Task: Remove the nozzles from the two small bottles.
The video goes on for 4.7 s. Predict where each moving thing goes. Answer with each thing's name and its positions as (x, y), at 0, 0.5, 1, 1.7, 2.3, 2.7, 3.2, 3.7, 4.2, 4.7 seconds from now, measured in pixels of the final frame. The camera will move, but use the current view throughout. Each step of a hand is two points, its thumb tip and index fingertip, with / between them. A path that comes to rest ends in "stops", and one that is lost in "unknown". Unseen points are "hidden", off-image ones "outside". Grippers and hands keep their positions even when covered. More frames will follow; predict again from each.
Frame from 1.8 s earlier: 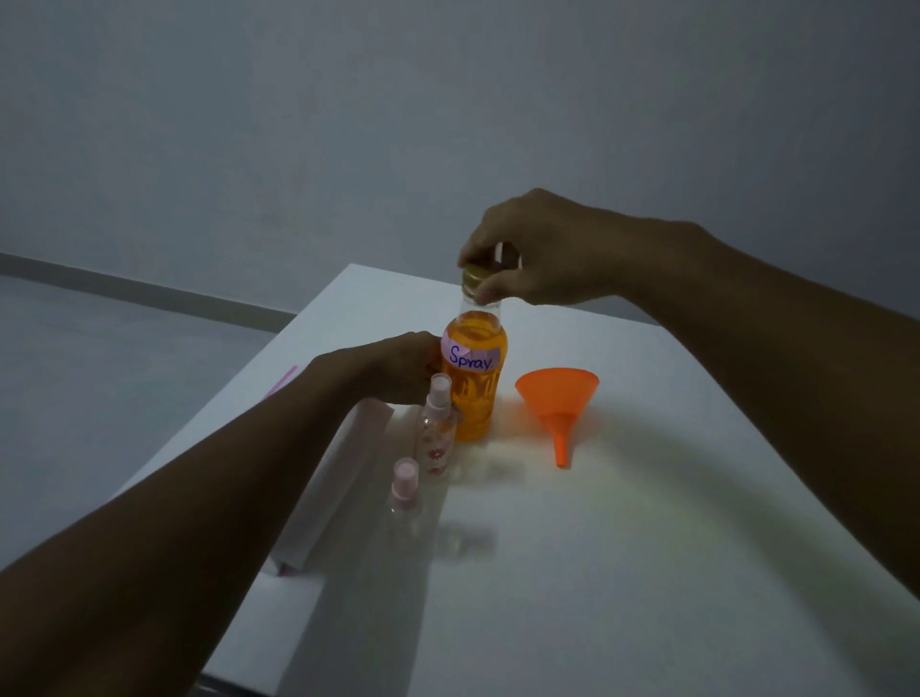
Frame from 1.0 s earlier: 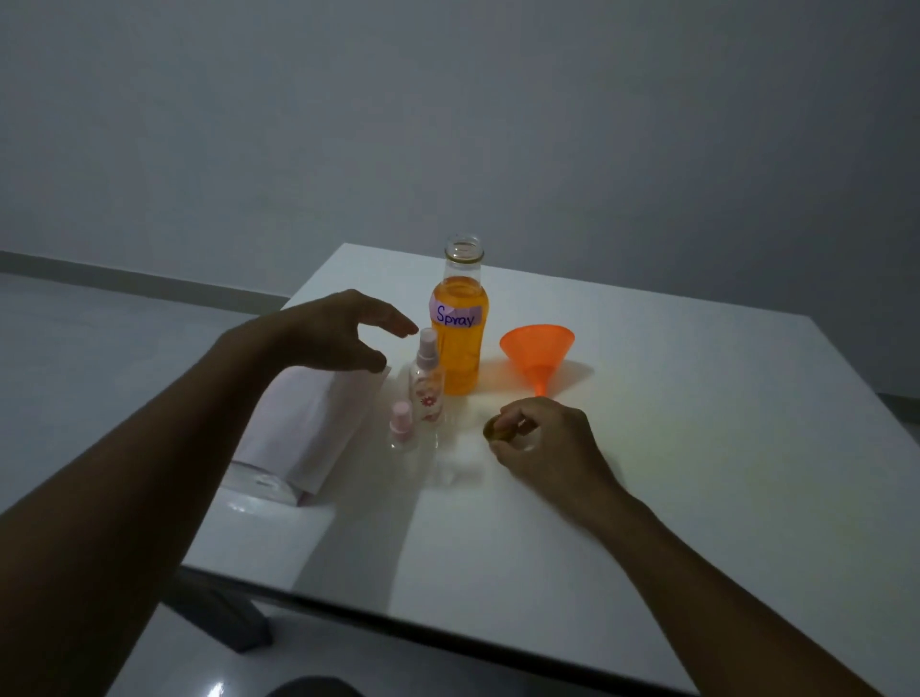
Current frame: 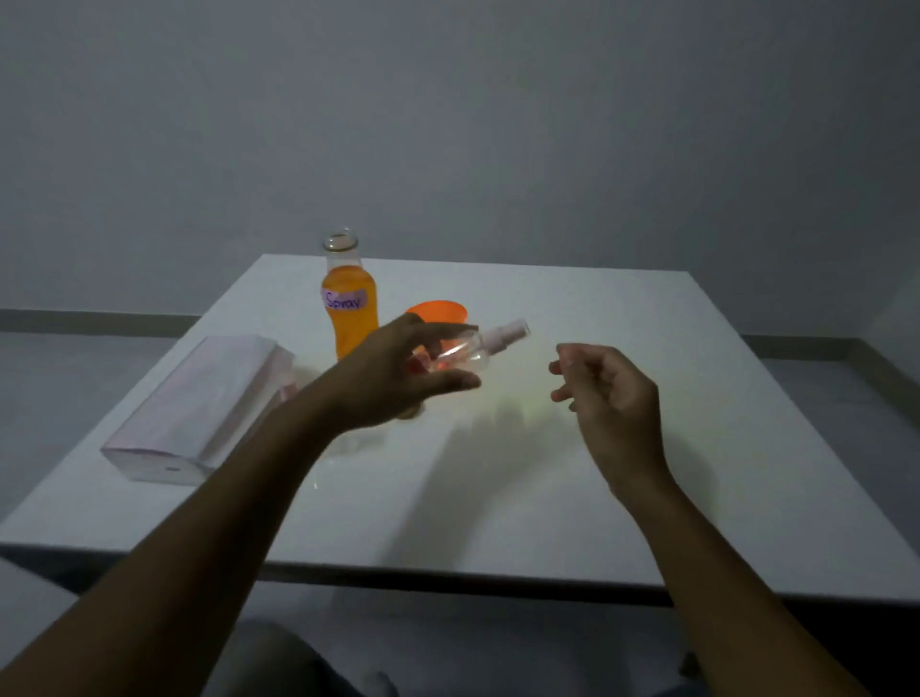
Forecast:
small clear bottle with red pattern: (450, 358) (529, 416) (518, 405) (529, 420) (541, 399) (629, 399) (683, 392) stops
pink spray nozzle with tube: (505, 336) (578, 412) (572, 396) (576, 420) (685, 399) (700, 411) (728, 401) stops
left hand: (474, 378)/(474, 333) (549, 432)/(534, 394) (527, 404)/(524, 399) (551, 424)/(542, 403) (544, 407)/(542, 397) (644, 425)/(632, 392) (698, 421)/(675, 381) (649, 477)/(616, 393) (381, 445)/(359, 430) (347, 419)/(323, 401)
right hand: (568, 355)/(559, 354) (571, 391)/(569, 415) (556, 410)/(555, 382) (573, 407)/(570, 416) (682, 396)/(681, 377) (695, 410)/(698, 395) (720, 400)/(731, 393) (752, 432)/(752, 422) (498, 494)/(485, 481) (432, 470)/(423, 448)

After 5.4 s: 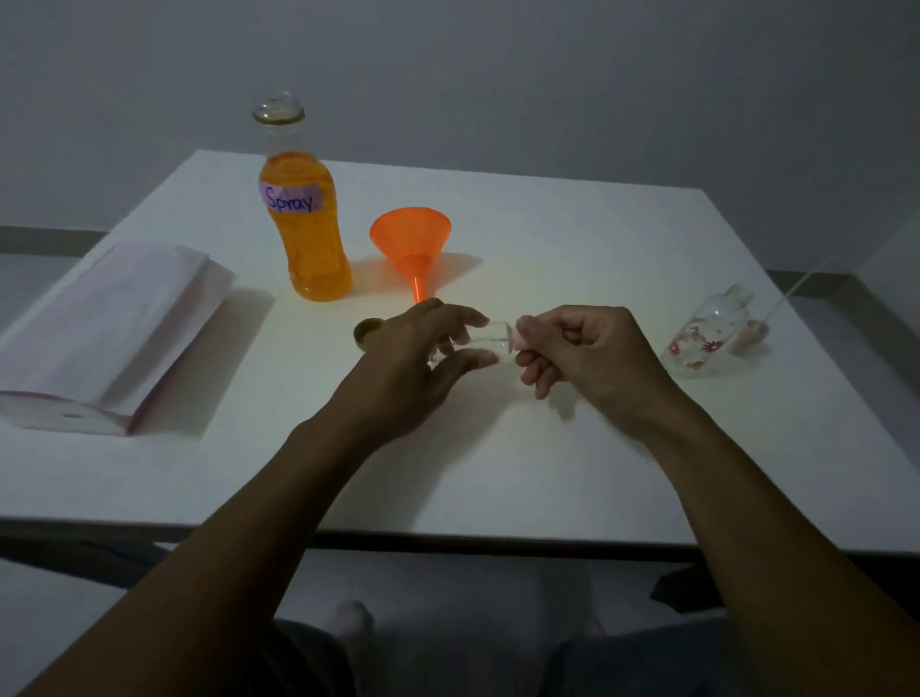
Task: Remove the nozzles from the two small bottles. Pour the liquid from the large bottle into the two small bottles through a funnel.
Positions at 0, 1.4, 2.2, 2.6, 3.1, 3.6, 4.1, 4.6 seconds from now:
large bottle labeled Spray: (302, 213) (302, 213) (302, 213) (302, 213) (302, 213) (302, 206) (279, 202) (320, 259)
orange funnel: (411, 241) (411, 241) (411, 241) (411, 241) (411, 241) (411, 242) (412, 226) (623, 220)
small plain clear bottle: (482, 341) (521, 338) (575, 339) (571, 348) stops
pink spray nozzle with tube: (523, 338) (620, 307) (605, 319) stops
left hand: (489, 355)/(482, 319) (503, 313)/(527, 353) (576, 356)/(566, 329) (559, 390)/(545, 318) (329, 284)/(300, 246) (341, 223)/(270, 178) (315, 214)/(253, 170) (350, 289)/(305, 210)
right hand: (525, 323)/(518, 338) (622, 309)/(616, 285) (602, 310)/(610, 310) (610, 355)/(620, 319) (469, 424)/(462, 366) (375, 232)/(456, 199) (377, 228)/(457, 176) (614, 260)/(658, 154)

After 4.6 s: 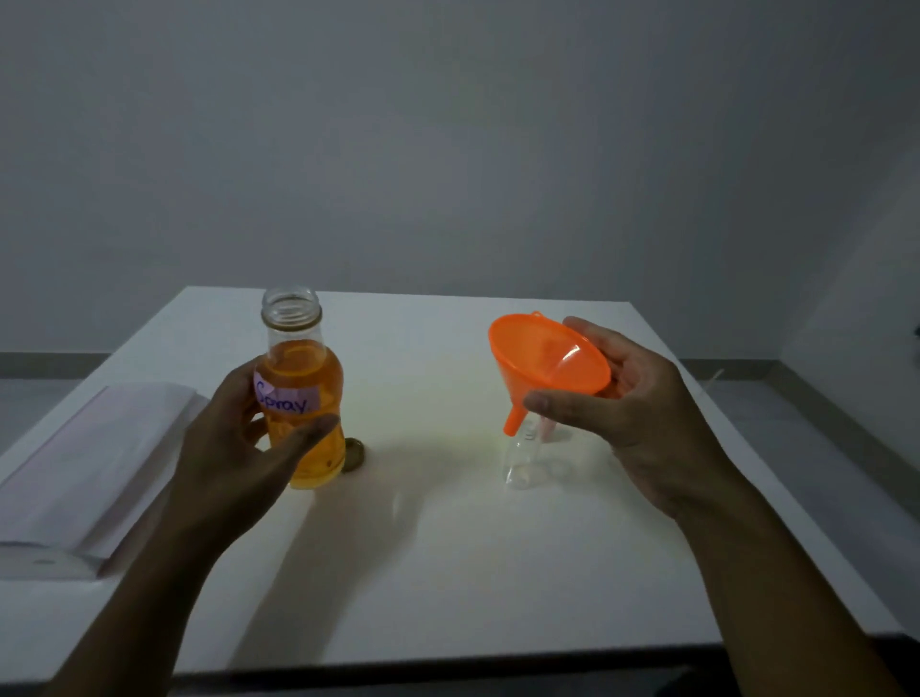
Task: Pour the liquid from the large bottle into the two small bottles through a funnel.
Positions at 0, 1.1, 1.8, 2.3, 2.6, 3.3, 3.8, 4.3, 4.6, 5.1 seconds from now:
large bottle labeled Spray: (300, 397) (421, 378) (427, 340) (436, 339) (439, 339) (438, 335) (436, 336) (438, 337) stops
left hand: (327, 424)/(289, 358) (437, 421)/(422, 341) (413, 381)/(431, 301) (414, 374)/(439, 293) (413, 371)/(442, 294) (411, 369)/(442, 290) (410, 369)/(442, 293) (413, 368)/(443, 291) (426, 380)/(443, 295) (440, 387)/(443, 310)
right hand: (532, 403)/(565, 311) (544, 417)/(579, 326) (533, 421)/(570, 332) (534, 421)/(571, 333) (535, 419)/(570, 333) (536, 416)/(569, 331) (532, 415)/(569, 330) (535, 414)/(569, 331) (536, 413)/(571, 327) (541, 406)/(580, 321)

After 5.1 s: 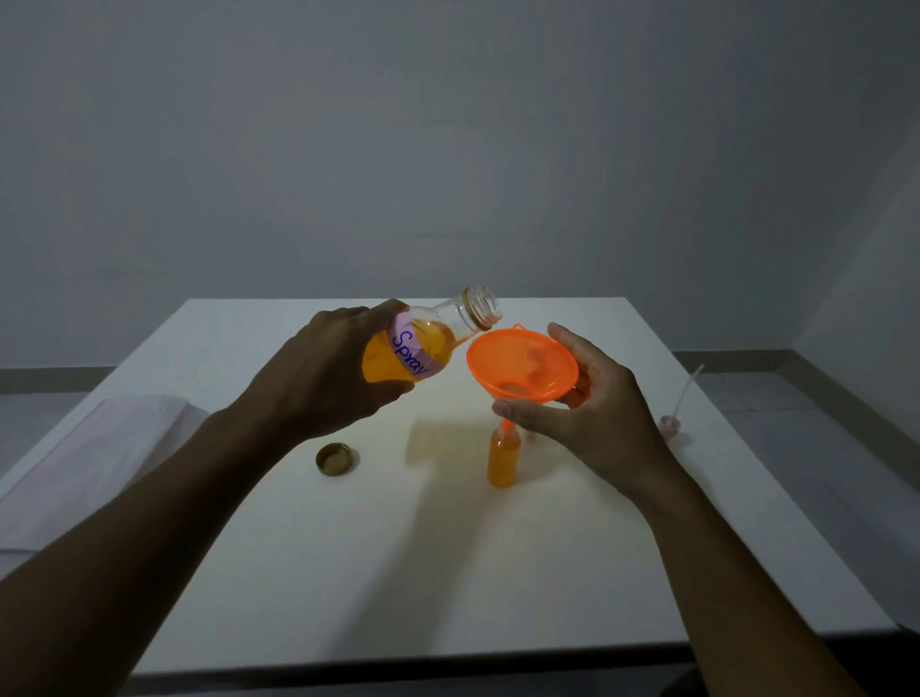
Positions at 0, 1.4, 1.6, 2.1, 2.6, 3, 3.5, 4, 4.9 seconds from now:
large bottle labeled Spray: (411, 346) (531, 326) (537, 326) (556, 319) (553, 312) (550, 313) (542, 310) (536, 311) (536, 316)
orange funnel: (522, 369) (686, 336) (680, 343) (657, 355) (655, 353) (653, 354) (648, 355) stops
left hand: (413, 391)/(413, 315) (529, 365)/(525, 301) (533, 362)/(532, 301) (533, 354)/(554, 278) (529, 342)/(555, 269) (526, 341)/(551, 269) (516, 342)/(542, 268) stops
right hand: (506, 407)/(552, 320) (673, 359)/(718, 295) (664, 369)/(706, 304) (636, 390)/(684, 314) (637, 388)/(681, 314) (636, 388)/(680, 314) (632, 388)/(679, 312) stops

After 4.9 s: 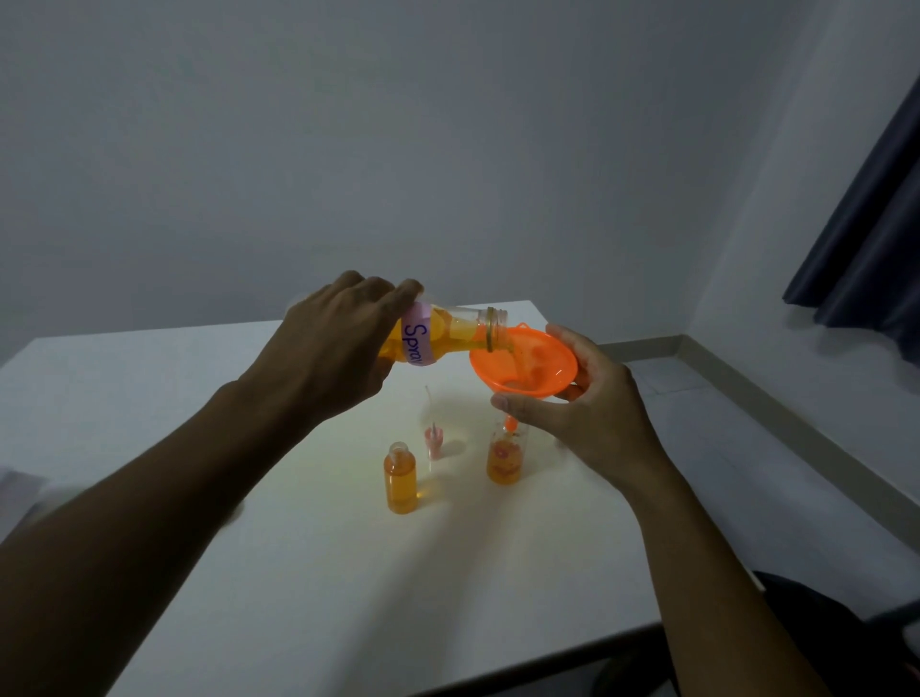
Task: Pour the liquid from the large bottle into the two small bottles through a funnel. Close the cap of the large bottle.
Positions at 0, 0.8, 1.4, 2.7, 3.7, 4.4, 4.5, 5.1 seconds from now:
large bottle labeled Spray: (415, 332) (415, 335) (417, 332) (398, 347) (168, 358) (108, 398) (106, 403) (96, 414)
orange funnel: (523, 365) (523, 366) (525, 365) (523, 356) (267, 344) (229, 409) stops
left hand: (392, 362)/(412, 287) (386, 364)/(409, 289) (392, 358)/(414, 285) (394, 384)/(393, 304) (199, 381)/(155, 329) (147, 403)/(84, 366) (144, 407)/(82, 371) (134, 443)/(79, 405)
right hand: (504, 400)/(549, 321) (506, 402)/(550, 323) (507, 400)/(550, 323) (505, 394)/(567, 305) (232, 401)/(303, 290) (185, 431)/(248, 356) (186, 432)/(249, 357) (169, 519)/(191, 463)

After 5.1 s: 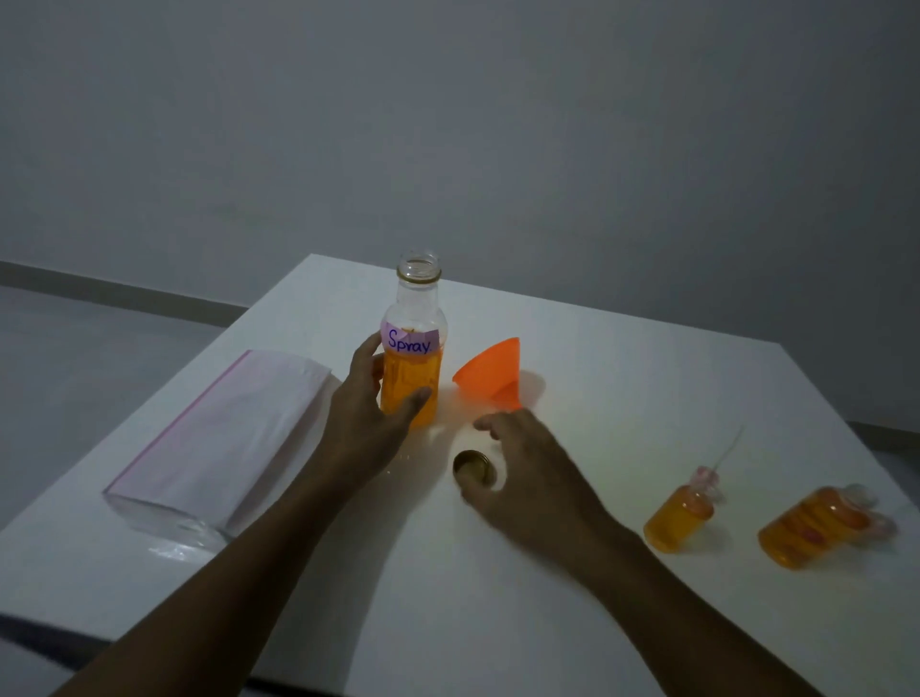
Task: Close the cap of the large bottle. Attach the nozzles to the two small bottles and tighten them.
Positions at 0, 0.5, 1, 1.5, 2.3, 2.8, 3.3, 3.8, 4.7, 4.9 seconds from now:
gold bottle cap: (471, 469) (535, 329) (419, 262) (413, 264) (419, 266) stops
small plain clear bottle: (678, 517) (678, 517) (678, 517) (678, 517) (678, 517) (678, 517) (678, 517) (680, 518) (609, 485) (619, 492)
pink spray nozzle with tube: (706, 480) (706, 480) (706, 480) (706, 480) (706, 480) (706, 480) (706, 480) (706, 480) (792, 522) (771, 511)
left hand: (432, 385)/(389, 333) (430, 396)/(401, 353) (428, 395)/(402, 353) (427, 394)/(396, 354) (426, 396)/(400, 365) (432, 437)/(388, 394) (566, 524)/(572, 479) (708, 541)/(672, 479) (631, 502)/(619, 456) (636, 513)/(631, 471)
right hand: (455, 469)/(472, 420) (487, 317)/(496, 313) (413, 273)/(414, 236) (398, 269)/(440, 264) (398, 241)/(444, 264) (509, 296)/(541, 345) (722, 587)/(736, 632) (692, 495)/(715, 466) (754, 532)/(761, 498) (740, 529)/(746, 486)

